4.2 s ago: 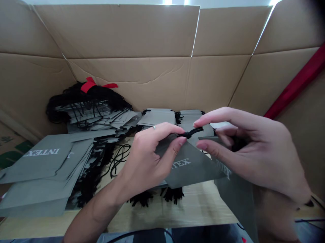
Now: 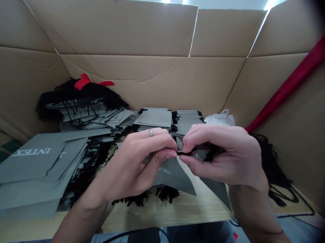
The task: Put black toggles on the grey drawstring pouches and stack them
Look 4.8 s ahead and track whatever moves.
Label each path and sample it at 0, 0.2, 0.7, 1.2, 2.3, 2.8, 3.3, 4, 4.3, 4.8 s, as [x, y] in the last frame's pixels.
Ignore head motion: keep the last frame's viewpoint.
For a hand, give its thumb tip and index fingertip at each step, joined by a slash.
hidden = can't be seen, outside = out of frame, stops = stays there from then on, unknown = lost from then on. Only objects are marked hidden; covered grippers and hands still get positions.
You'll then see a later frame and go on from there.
grey INTEX drawstring pouch: [170, 175] [167, 186] [163, 197] [166, 177] [166, 180] [165, 191] [163, 175] [158, 191] [158, 184] [161, 186]
grey INTEX drawstring pouch: [217, 188] [211, 185] [214, 177] [222, 193] [208, 189] [206, 179] [198, 179] [212, 187] [207, 190] [205, 186]
left hand: [174, 149]/[173, 159] [171, 149]/[169, 160] [176, 145]/[175, 148] [172, 145]/[175, 151] [170, 149]/[171, 160] [171, 145]/[174, 153] [161, 142]/[167, 155] [165, 142]/[168, 156] [158, 142]/[163, 156] [164, 140]/[166, 156]
right hand: [180, 157]/[188, 155] [179, 159]/[189, 156] [186, 144]/[188, 145] [181, 147]/[190, 154] [177, 160]/[184, 159] [178, 155]/[181, 153] [172, 150]/[180, 146] [182, 143]/[189, 158] [183, 141]/[193, 160] [171, 158]/[176, 149]

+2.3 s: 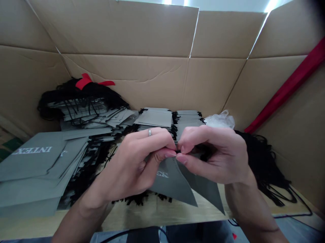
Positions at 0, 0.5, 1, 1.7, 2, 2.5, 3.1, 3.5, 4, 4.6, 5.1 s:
grey INTEX drawstring pouch: [167, 178] [165, 189] [163, 173] [158, 188] [158, 182] [161, 184] [165, 190] [160, 196] [171, 203] [175, 203] [197, 200]
grey INTEX drawstring pouch: [207, 187] [206, 177] [198, 177] [211, 185] [206, 188] [204, 184] [200, 179] [198, 186] [205, 176] [200, 178] [204, 174]
left hand: [170, 149]/[171, 159] [171, 144]/[174, 152] [162, 142]/[167, 154] [166, 141]/[168, 155] [159, 142]/[163, 155] [164, 140]/[166, 155] [168, 144]/[169, 159] [177, 136]/[176, 141] [180, 131]/[174, 139] [183, 132]/[176, 140] [180, 140]/[183, 138]
right hand: [177, 159]/[184, 158] [178, 154]/[181, 152] [173, 149]/[180, 145] [182, 143]/[189, 157] [183, 141]/[192, 159] [171, 157]/[176, 148] [175, 155]/[186, 147] [199, 147]/[203, 135] [193, 140]/[209, 134] [184, 141]/[194, 133] [186, 140]/[186, 137]

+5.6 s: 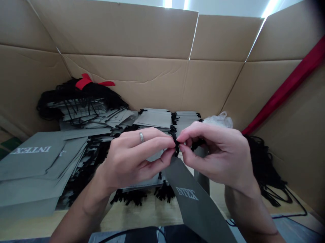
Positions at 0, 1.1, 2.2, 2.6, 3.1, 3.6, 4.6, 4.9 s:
grey INTEX drawstring pouch: [196, 199] [195, 207] [185, 209] [172, 201] [162, 199] [163, 182] [183, 190] [186, 185]
grey INTEX drawstring pouch: [202, 180] [203, 180] [197, 185] [212, 189] [217, 192] [207, 187] [200, 155] [199, 154]
left hand: [171, 149]/[175, 150] [172, 149]/[178, 152] [174, 151]/[176, 148] [180, 152]/[181, 157] [173, 153]/[170, 168] [163, 144]/[168, 156] [170, 131]/[169, 141] [175, 132]/[173, 139]
right hand: [184, 145]/[181, 144] [186, 149]/[184, 148] [186, 149]/[189, 150] [189, 158]/[192, 137] [179, 159]/[183, 156] [175, 154]/[184, 148] [201, 132]/[209, 133] [189, 135]/[189, 128]

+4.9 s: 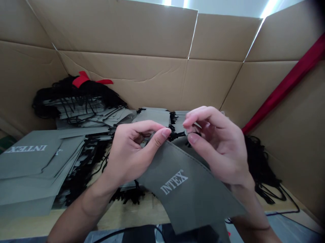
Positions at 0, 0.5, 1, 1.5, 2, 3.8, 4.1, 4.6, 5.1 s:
grey INTEX drawstring pouch: [183, 184] [179, 182] [187, 189] [175, 185] [171, 181] [126, 186] [165, 162] [169, 165] [167, 164]
grey INTEX drawstring pouch: [196, 153] [204, 165] [198, 174] [224, 187] [220, 184] [192, 182] [212, 183] [212, 178] [208, 176]
left hand: [172, 131]/[170, 138] [178, 145]/[182, 140] [172, 146]/[175, 148] [177, 144]/[180, 147] [172, 144]/[176, 151] unknown
right hand: [187, 134]/[186, 127] [173, 144]/[180, 139] [172, 143]/[180, 146] [179, 156]/[183, 134] [175, 149]/[179, 143] [164, 155]/[166, 155] [172, 142]/[171, 139] [178, 135]/[178, 137] [181, 132]/[190, 130]

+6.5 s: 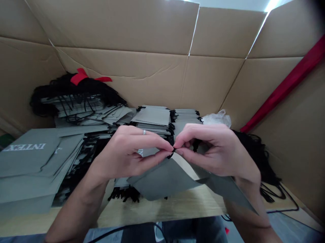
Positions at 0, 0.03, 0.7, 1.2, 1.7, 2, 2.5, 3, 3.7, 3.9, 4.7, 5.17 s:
grey INTEX drawstring pouch: [164, 177] [163, 178] [167, 178] [175, 176] [193, 191] [179, 197] [166, 179] [163, 177] [173, 168] [172, 167] [172, 175] [171, 183]
grey INTEX drawstring pouch: [226, 186] [226, 186] [222, 182] [222, 184] [216, 184] [211, 182] [225, 187] [220, 182] [223, 176] [220, 176] [221, 178] [224, 186]
left hand: [169, 151]/[170, 151] [168, 150]/[170, 151] [168, 150]/[170, 151] [171, 146]/[171, 153] [171, 146]/[172, 148] [168, 146]/[171, 148] [179, 145]/[180, 148] [171, 145]/[174, 153] [169, 142]/[175, 143] [170, 143]/[176, 140] [174, 148]/[181, 143] [174, 148]/[177, 145]
right hand: [178, 148]/[177, 151] [178, 148]/[177, 150] [179, 147]/[179, 147] [183, 142]/[180, 146] [181, 140]/[180, 142] [181, 144]/[182, 146] [182, 152]/[182, 133] [179, 151]/[183, 150] [177, 144]/[180, 138] [179, 140]/[181, 139] [182, 135]/[185, 139] [179, 142]/[182, 138]

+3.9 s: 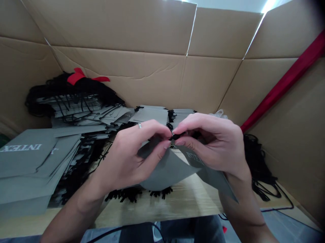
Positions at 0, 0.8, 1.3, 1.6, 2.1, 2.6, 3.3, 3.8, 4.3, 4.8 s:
grey INTEX drawstring pouch: [167, 167] [166, 175] [165, 183] [155, 176] [164, 183] [172, 185] [149, 200] [145, 199] [153, 175] [152, 192]
grey INTEX drawstring pouch: [213, 175] [214, 177] [217, 185] [216, 183] [213, 183] [204, 173] [207, 179] [212, 182] [201, 180] [195, 176]
left hand: [165, 144]/[172, 140] [169, 148]/[176, 143] [169, 149]/[172, 145] [177, 147]/[176, 139] [173, 147]/[171, 155] [170, 141]/[170, 152] [170, 146]/[155, 161] [172, 150]/[167, 165] [166, 143]/[159, 159] [171, 143]/[163, 162]
right hand: [174, 140]/[175, 139] [177, 135]/[180, 139] [174, 143]/[177, 138] [171, 143]/[179, 143] [168, 141]/[179, 143] [173, 135]/[177, 142] [186, 134]/[187, 147] [170, 158]/[174, 146] [168, 150]/[169, 146] [175, 148]/[181, 152]

